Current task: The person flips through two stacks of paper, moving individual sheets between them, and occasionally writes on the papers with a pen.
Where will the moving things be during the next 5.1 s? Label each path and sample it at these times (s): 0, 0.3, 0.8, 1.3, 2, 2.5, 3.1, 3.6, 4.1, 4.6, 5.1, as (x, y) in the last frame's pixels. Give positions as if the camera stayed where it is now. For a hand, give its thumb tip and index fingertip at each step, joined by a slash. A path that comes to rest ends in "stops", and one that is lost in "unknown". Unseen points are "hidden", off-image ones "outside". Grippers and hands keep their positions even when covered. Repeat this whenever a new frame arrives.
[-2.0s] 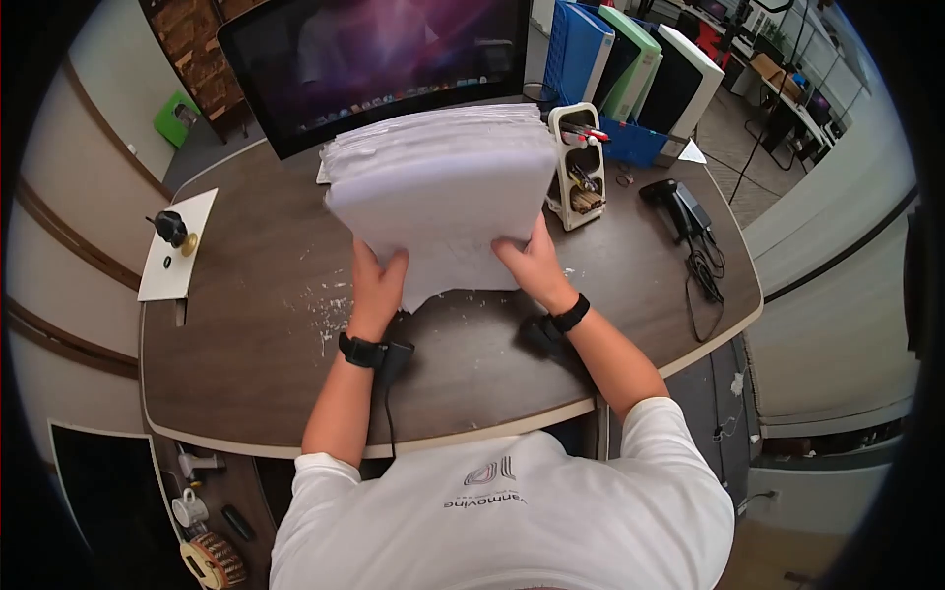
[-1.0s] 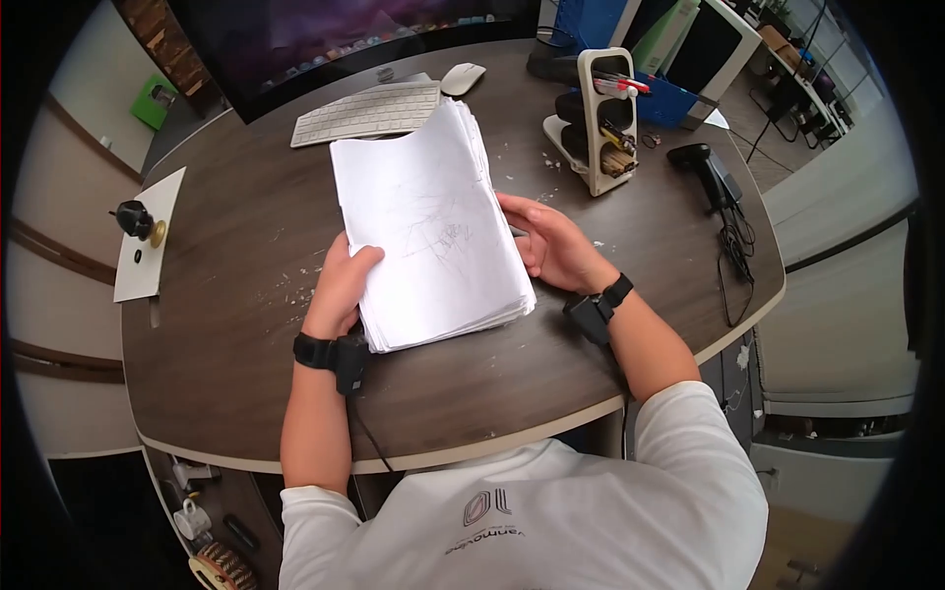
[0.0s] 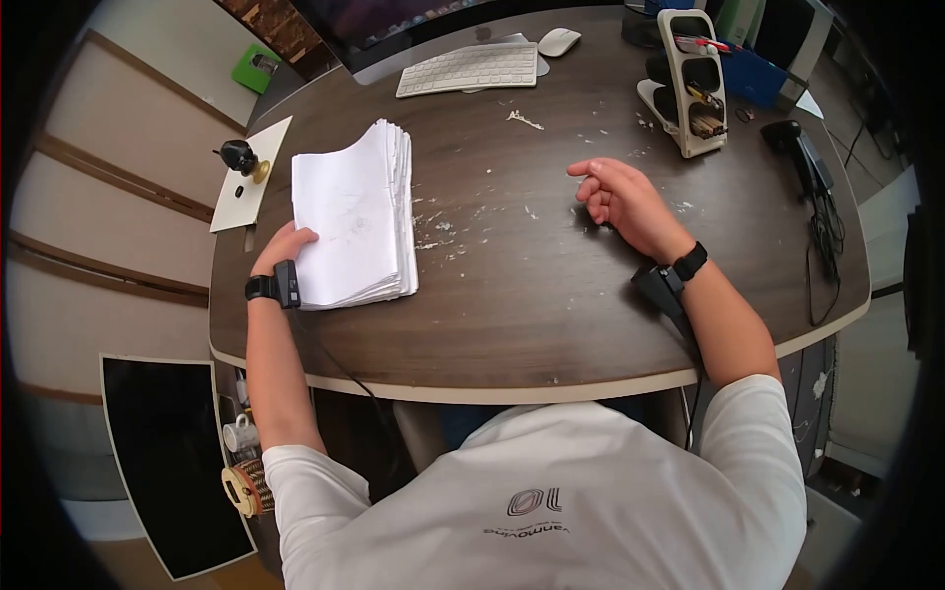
thick stack of white paper: (354, 221) (439, 200) (446, 203) (443, 210) (401, 222) (404, 222) (406, 223) (410, 224) (408, 223) (383, 230) (410, 220)
sheet with scribbled sketch: (347, 218) (436, 197) (444, 196) (449, 200) (585, 174) (565, 173) (557, 171) (557, 171) hidden hidden hidden
sheet with triangular sketch: hidden hidden hidden hidden (406, 218) (411, 217) (401, 219) (607, 154) (586, 180) (561, 140) hidden
sheet with star drawing: hidden hidden hidden hidden hidden hidden hidden (415, 218) (415, 218) (449, 204) (596, 179)
blank white sheet: hidden hidden hidden hidden hidden hidden hidden hidden hidden (366, 235) (414, 214)
left hand: (314, 232)/(317, 226) (388, 209)/(394, 196) (391, 210)/(403, 190) (378, 199)/(394, 204) (347, 214)/(357, 216) (346, 211)/(355, 212) (352, 211)/(359, 213) (358, 211)/(363, 210) stops
right hand: (593, 163)/(570, 171) (568, 191)/(560, 180) (496, 163)/(509, 173) (493, 195)/(515, 197) (626, 171)/(647, 166) (602, 262)/(600, 214) (462, 207)/(479, 212) (664, 160)/(662, 166) (643, 182)/(664, 178) (486, 180)/(503, 185) (636, 172)/(658, 166)

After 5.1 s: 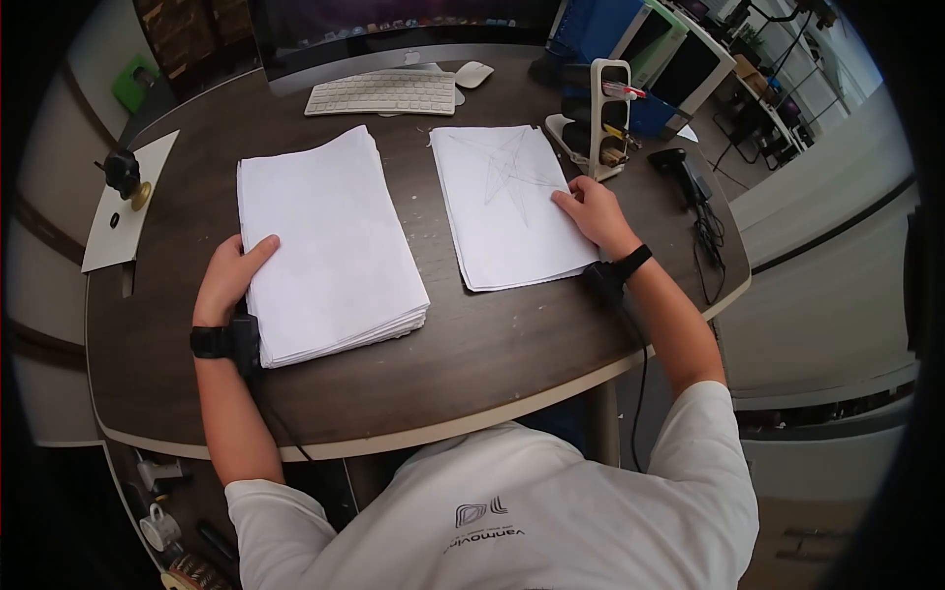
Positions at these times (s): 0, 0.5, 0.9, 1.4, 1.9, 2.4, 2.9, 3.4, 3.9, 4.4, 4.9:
sheet with star drawing: (511, 205) (490, 215) (489, 201) (489, 201) (489, 201) hidden hidden hidden hidden hidden hidden
blank white sheet: (328, 245) (328, 246) (322, 242) (344, 239) (428, 189) (503, 198) (496, 216) (533, 195) (533, 195) hidden hidden
printed cover page with red writing: hidden hidden hidden hidden (309, 250) (315, 245) (305, 245) (387, 217) (528, 183) (508, 203) (503, 211)
printed text page: hidden hidden hidden hidden hidden hidden hidden (306, 320) (306, 320) (318, 241) (303, 235)
left hand: (275, 237)/(267, 245) (275, 238)/(269, 245) (267, 227)/(266, 245) (273, 232)/(267, 244) (267, 236)/(254, 241) (246, 231)/(240, 242) (239, 225)/(237, 227) (292, 233)/(291, 216) (258, 220)/(244, 217) (257, 238)/(235, 219) (240, 227)/(229, 228)
right hand: (554, 197)/(569, 191) (532, 272)/(543, 221) (377, 227)/(401, 235) (437, 226)/(453, 247) (515, 212)/(507, 219) (573, 225)/(567, 237) (574, 242)/(586, 239) (477, 274)/(465, 274) (598, 268)/(589, 275) (574, 262)/(563, 267) (573, 275)/(597, 248)

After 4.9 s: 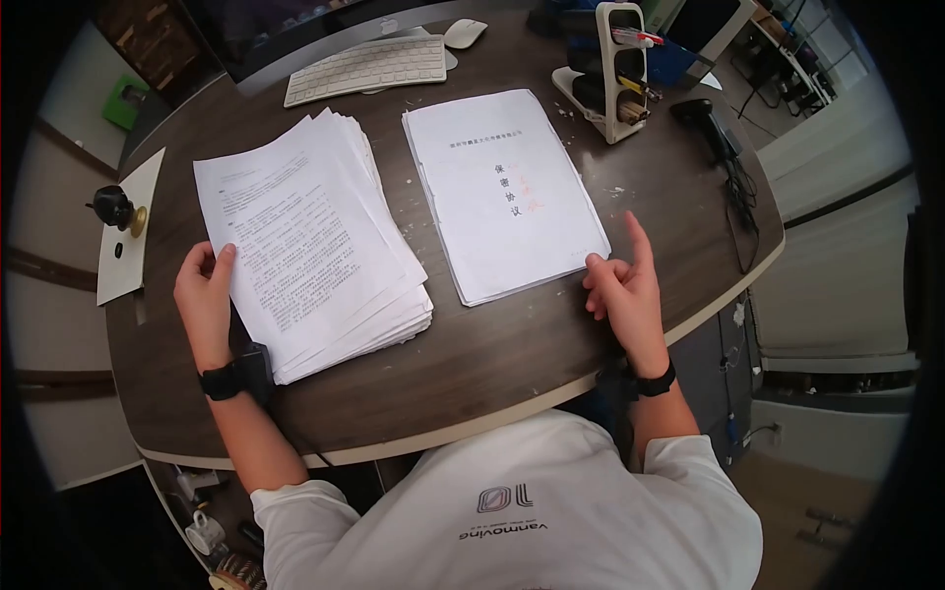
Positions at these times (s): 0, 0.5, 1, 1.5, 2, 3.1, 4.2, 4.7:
printed text page: (295, 240) (311, 225) (557, 162) (513, 181) (513, 190) (448, 197) hidden hidden
printed text page: hidden hidden (336, 227) (300, 239) (286, 231) (556, 178) (512, 191) hidden
blank white sheet: hidden hidden hidden hidden hidden (318, 247) (304, 228) (522, 185)
left hand: (229, 245)/(220, 246) (211, 240)/(215, 230) (263, 251)/(229, 235) (232, 249)/(219, 232) (207, 240)/(213, 234) (248, 253)/(218, 238) (205, 240)/(210, 232) (248, 244)/(235, 237)
right hand: (594, 258)/(620, 221) (450, 320)/(442, 288) (623, 241)/(607, 243) (587, 233)/(576, 234) (585, 229)/(577, 228) (642, 222)/(630, 223) (497, 334)/(499, 274) (605, 224)/(588, 214)

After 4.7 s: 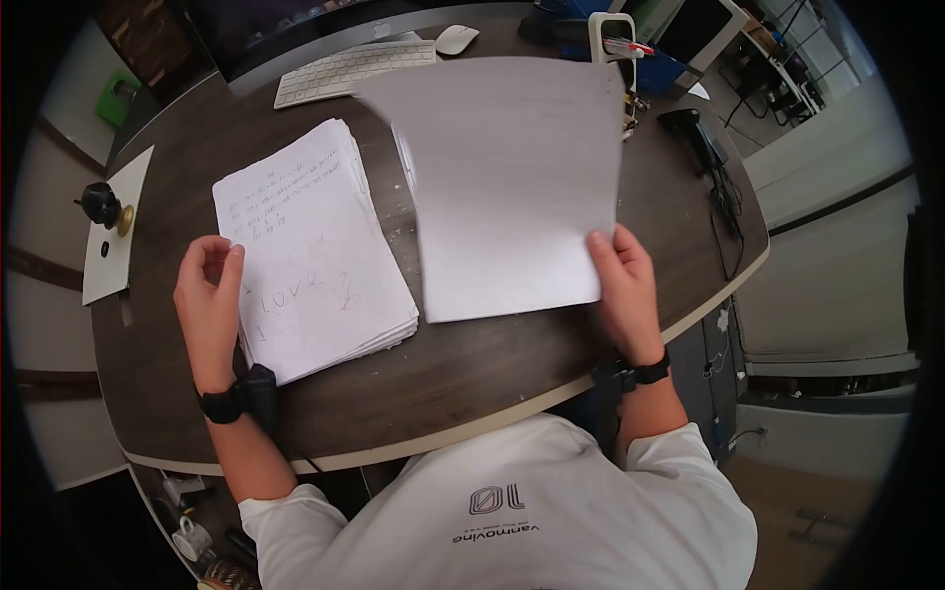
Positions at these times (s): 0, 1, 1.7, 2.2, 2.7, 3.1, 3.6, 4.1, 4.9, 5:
handwritten sheet with LOVE: (310, 248) (307, 250) (305, 251) (307, 251) (326, 232) (485, 187) (498, 187) (498, 202) hidden hidden
sheet with handwritten word lists: hidden hidden hidden hidden hidden (311, 248) (308, 250) (292, 226) (506, 174) (496, 180)
left hand: (235, 246)/(223, 239) (240, 258)/(220, 236) (229, 246)/(224, 245) (230, 243)/(227, 242) (232, 234)/(235, 226) (245, 247)/(222, 233) (244, 253)/(220, 237) (205, 238)/(208, 227) (244, 255)/(224, 249) (247, 254)/(226, 247)
right hand: (593, 232)/(575, 222) (570, 218)/(573, 204) (579, 206)/(577, 195) (570, 209)/(576, 202) (538, 259)/(544, 218) (578, 219)/(562, 209) (569, 201)/(565, 190) (502, 296)/(506, 241) (590, 189)/(575, 190) (576, 191)/(564, 193)

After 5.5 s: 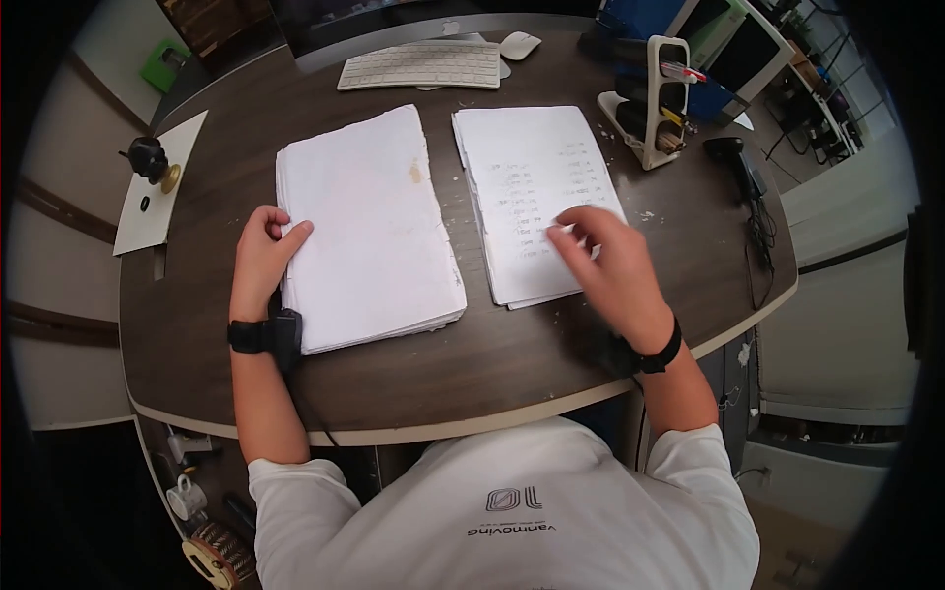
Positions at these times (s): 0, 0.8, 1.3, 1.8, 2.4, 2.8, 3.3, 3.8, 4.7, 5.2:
white sheet with brown stain: (368, 227) (558, 172) (548, 201) (541, 190) hidden hidden hidden hidden hidden hidden
blank sheet with torn edge: hidden (371, 228) (371, 228) (368, 227) (540, 191) (546, 199) (548, 198) (548, 198) hidden hidden
sheet with colored doodles: hidden hidden hidden hidden (374, 228) (374, 213) (362, 205) (399, 186) (547, 189) (551, 194)
blank white sheet: hidden hidden hidden hidden hidden hidden hidden (526, 192) (526, 192) (406, 206)
left hand: (306, 226)/(286, 223) (300, 226)/(273, 226) (302, 232)/(278, 234) (285, 224)/(282, 233) (319, 243)/(296, 227) (405, 317)/(394, 255) (366, 302)/(363, 298) (427, 277)/(431, 242) (610, 277)/(615, 229) (459, 300)/(424, 246)
right hand: (548, 235)/(563, 225) (636, 188)/(622, 190) (613, 215)/(615, 212) (429, 240)/(454, 236) (613, 196)/(606, 202) (618, 202)/(614, 205) (612, 171)/(615, 164) (621, 179)/(619, 167) (619, 183)/(614, 162) (616, 186)/(612, 164)

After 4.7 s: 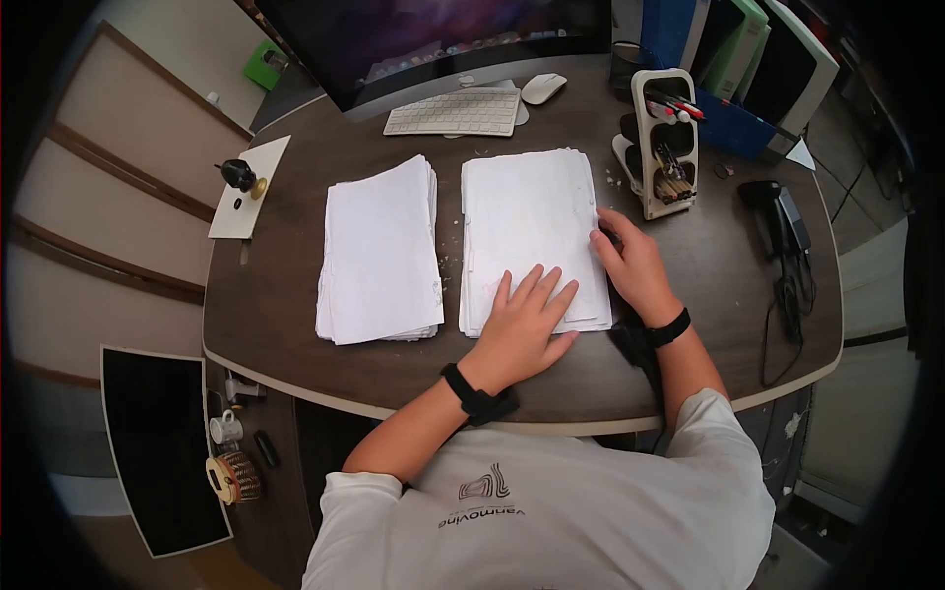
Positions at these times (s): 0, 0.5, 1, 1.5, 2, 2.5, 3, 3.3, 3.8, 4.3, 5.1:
blank white sheet: (380, 251) (374, 253) (374, 248) (511, 232) (531, 237) (537, 243) (537, 243) (537, 243) (537, 243) hidden hidden
sheet with tiny handwritten note: hidden hidden hidden (376, 252) (376, 252) (376, 252) (379, 252) (381, 249) (429, 227) (527, 236) (527, 239)
left hand: (563, 326)/(571, 281) (425, 322)/(407, 278) (380, 318)/(388, 281) (551, 307)/(565, 264) (571, 310)/(583, 270) (461, 324)/(451, 267) (403, 332)/(406, 291) (393, 340)/(403, 298) (441, 307)/(465, 264) (566, 316)/(579, 281) (376, 353)/(383, 316)
right hand: (596, 234)/(600, 211) (593, 237)/(600, 213) (591, 238)/(599, 215) (598, 227)/(596, 220) (597, 230)/(598, 213) (582, 253)/(592, 215) (585, 257)/(590, 218) (585, 258)/(589, 220) (586, 255)/(590, 220) (594, 244)/(591, 216) (587, 251)/(589, 225)

